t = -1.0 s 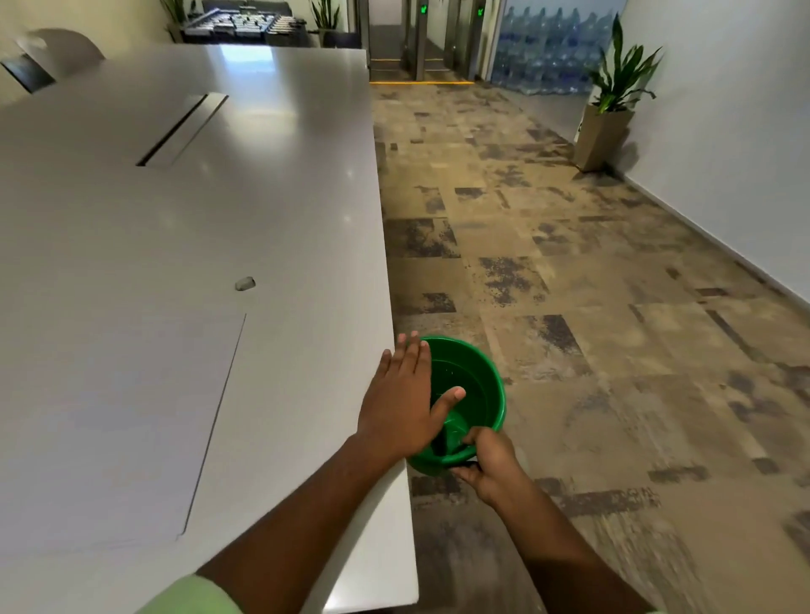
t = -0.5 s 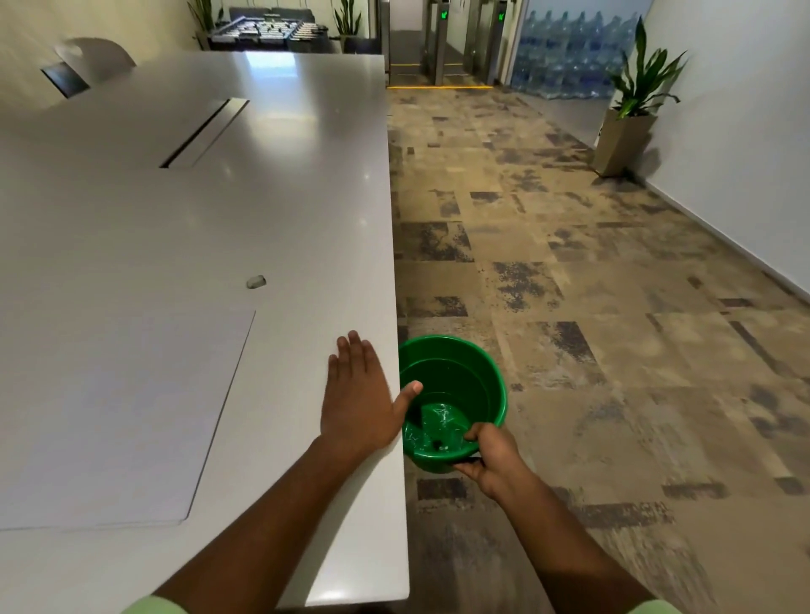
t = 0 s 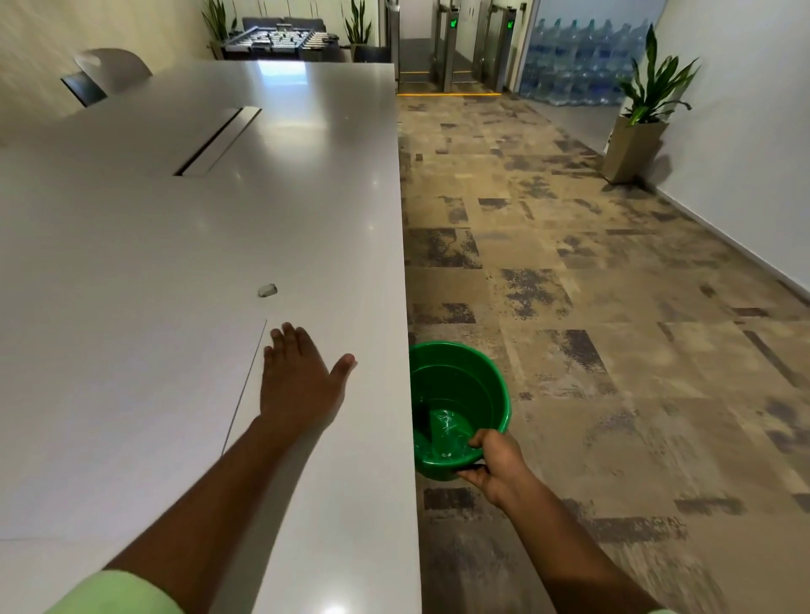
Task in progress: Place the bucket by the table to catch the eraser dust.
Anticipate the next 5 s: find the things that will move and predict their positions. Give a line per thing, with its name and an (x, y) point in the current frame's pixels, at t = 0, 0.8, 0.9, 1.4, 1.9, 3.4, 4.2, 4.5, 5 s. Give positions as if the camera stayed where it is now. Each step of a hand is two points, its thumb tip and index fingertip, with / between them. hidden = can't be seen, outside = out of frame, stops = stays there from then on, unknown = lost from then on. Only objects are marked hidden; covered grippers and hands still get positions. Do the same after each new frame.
left hand: (350, 357)/(296, 331) (430, 361)/(389, 322) (459, 387)/(428, 345) (456, 397)/(403, 352) (408, 380)/(351, 345) (473, 397)/(442, 347) (438, 396)/(433, 365) (369, 347)/(316, 325) (421, 375)/(369, 339)

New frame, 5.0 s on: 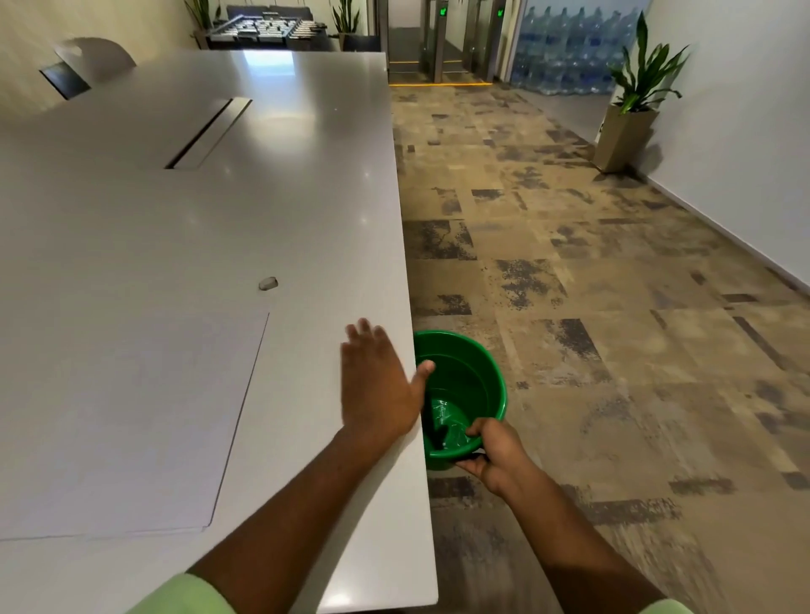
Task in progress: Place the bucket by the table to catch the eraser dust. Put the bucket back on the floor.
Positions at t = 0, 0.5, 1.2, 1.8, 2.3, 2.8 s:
green plastic bucket: (452, 398) (474, 399) (553, 449) (527, 499) (478, 531) (467, 541)
left hand: (428, 364)/(374, 330) (488, 403)/(462, 355) (497, 473)/(493, 463) (489, 535)/(484, 526) (449, 548)/(445, 543) (444, 560)/(443, 549)
right hand: (468, 440)/(468, 417) (494, 449)/(492, 427) (611, 509)/(598, 479) (567, 520)/(560, 507) (511, 554)/(503, 539) (494, 560)/(492, 545)

